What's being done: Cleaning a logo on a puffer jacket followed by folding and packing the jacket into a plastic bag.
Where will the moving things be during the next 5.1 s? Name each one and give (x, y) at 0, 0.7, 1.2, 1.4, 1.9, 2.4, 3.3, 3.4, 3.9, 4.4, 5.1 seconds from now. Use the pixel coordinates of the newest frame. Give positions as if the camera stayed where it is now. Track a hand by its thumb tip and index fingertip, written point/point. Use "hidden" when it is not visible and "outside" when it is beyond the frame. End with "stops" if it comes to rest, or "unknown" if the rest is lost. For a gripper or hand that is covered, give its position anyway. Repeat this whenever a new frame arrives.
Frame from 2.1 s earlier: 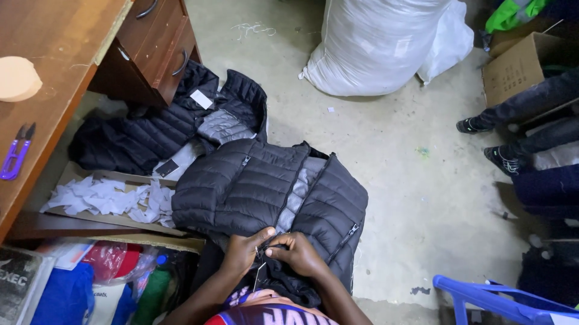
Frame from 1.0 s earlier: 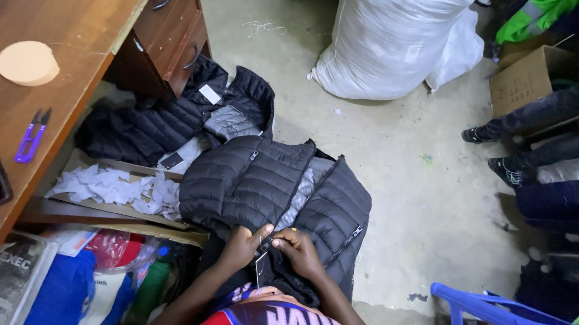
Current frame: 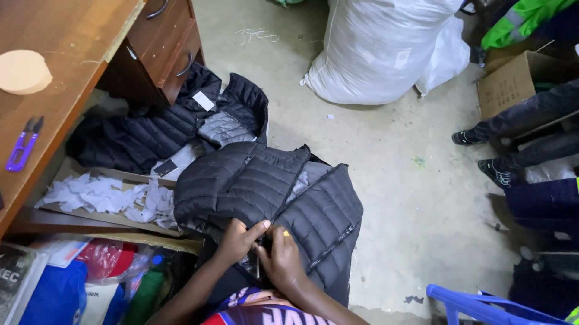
left hand: (267, 223)/(246, 239) (262, 228)/(238, 238) (270, 232)/(267, 228) (272, 240)/(270, 246) (260, 246)/(260, 248) (263, 238)/(260, 233) (265, 242)/(251, 264) (264, 242)/(249, 265) (269, 239)/(262, 257) (267, 238)/(261, 266) (265, 242)/(261, 268)
right hand: (257, 245)/(268, 232) (268, 222)/(267, 220) (277, 223)/(273, 225) (277, 228)/(275, 229) (273, 224)/(273, 227) (274, 233)/(273, 233) (283, 223)/(281, 224) (283, 222)/(280, 221) (279, 226)/(279, 232) stops

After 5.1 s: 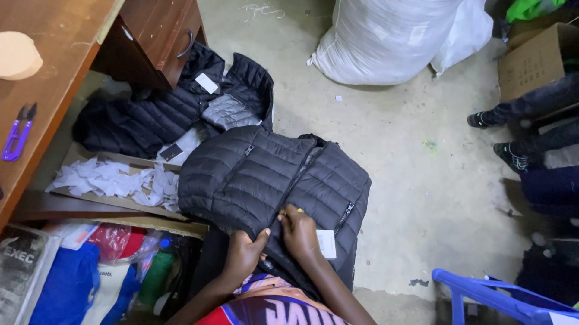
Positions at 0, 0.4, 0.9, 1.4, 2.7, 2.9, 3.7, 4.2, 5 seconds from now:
black puffer jacket with green and white logo: (275, 193) (274, 197) (265, 206) (260, 200) (275, 201) (276, 203) (272, 200) stops
left hand: (269, 230)/(265, 256) (265, 240)/(258, 266) (234, 266)/(229, 248) (168, 265)/(162, 260) (298, 225)/(293, 233) (290, 232)/(285, 237) (292, 220)/(284, 236) (289, 227)/(290, 215) (289, 217)/(285, 214)
right hand: (282, 216)/(281, 216) (297, 196)/(297, 194) (333, 148)/(335, 149) (312, 227)/(303, 218) (313, 215)/(313, 224) (299, 214)/(299, 224) (300, 236)/(293, 219) (295, 218)/(293, 216) (304, 205)/(307, 213)

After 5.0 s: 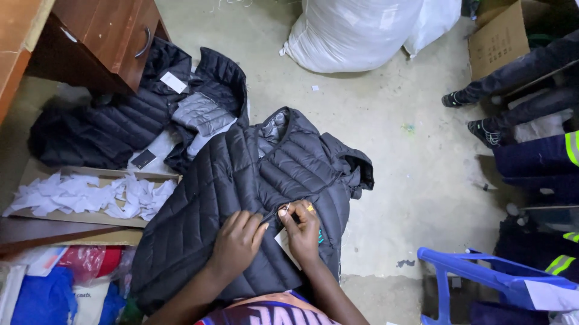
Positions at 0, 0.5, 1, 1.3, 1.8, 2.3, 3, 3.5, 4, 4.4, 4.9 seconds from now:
black puffer jacket with green and white logo: (250, 206) (251, 207) (249, 208) (249, 207) (252, 209) (251, 212) (252, 223) outside outside outside hidden
black puffer jacket with grey lining: (144, 112) (144, 112) (144, 112) (144, 112) (144, 112) (144, 112) (144, 112) (144, 112) (144, 112) (156, 113) (135, 103)
left hand: (267, 224)/(262, 221) (270, 223)/(269, 216) (272, 227)/(268, 217) (266, 222)/(263, 223) (256, 238)/(250, 245) (252, 246)/(244, 209) (198, 254)/(197, 242) outside (90, 274)/(90, 279) (203, 166)/(207, 159) (150, 118)/(155, 133)
right hand: (281, 210)/(285, 218) (280, 214)/(284, 221) (282, 210)/(287, 219) (278, 213)/(285, 223) (355, 179)/(354, 185) (325, 173)/(317, 177) (285, 210)/(282, 196) (244, 306)/(222, 296) (250, 233)/(243, 229) (254, 213)/(254, 222) (239, 206)/(241, 212)

